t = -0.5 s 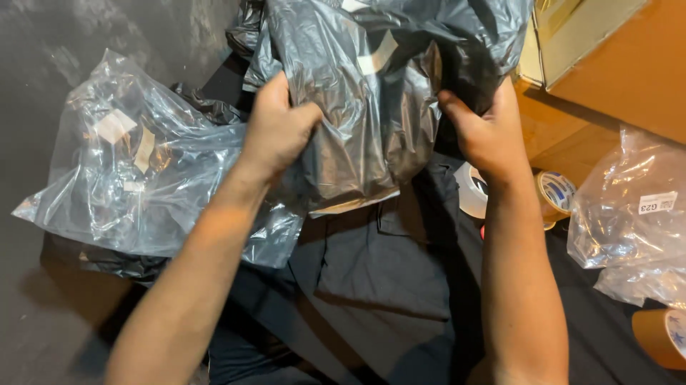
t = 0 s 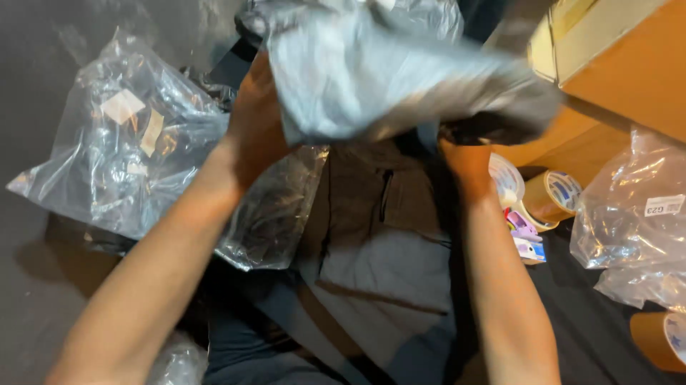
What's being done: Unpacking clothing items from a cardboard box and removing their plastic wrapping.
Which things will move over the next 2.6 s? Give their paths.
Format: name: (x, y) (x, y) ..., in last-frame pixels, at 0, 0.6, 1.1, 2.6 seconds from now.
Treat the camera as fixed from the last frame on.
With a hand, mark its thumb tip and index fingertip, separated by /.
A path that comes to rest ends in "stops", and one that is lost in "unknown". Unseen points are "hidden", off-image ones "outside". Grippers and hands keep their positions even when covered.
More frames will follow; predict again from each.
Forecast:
grey plastic carrier bag: (402, 80) (356, 162) (377, 164) (365, 150)
folded dark grey garment: (386, 230) (386, 230) (386, 230) (380, 205)
left hand: (308, 101)/(325, 78) (339, 206)/(342, 169) (334, 187)/(336, 211) (354, 223)/(357, 192)
right hand: (452, 116)/(480, 88) (442, 163)/(432, 124) (508, 212)/(506, 206) (398, 227)/(392, 186)

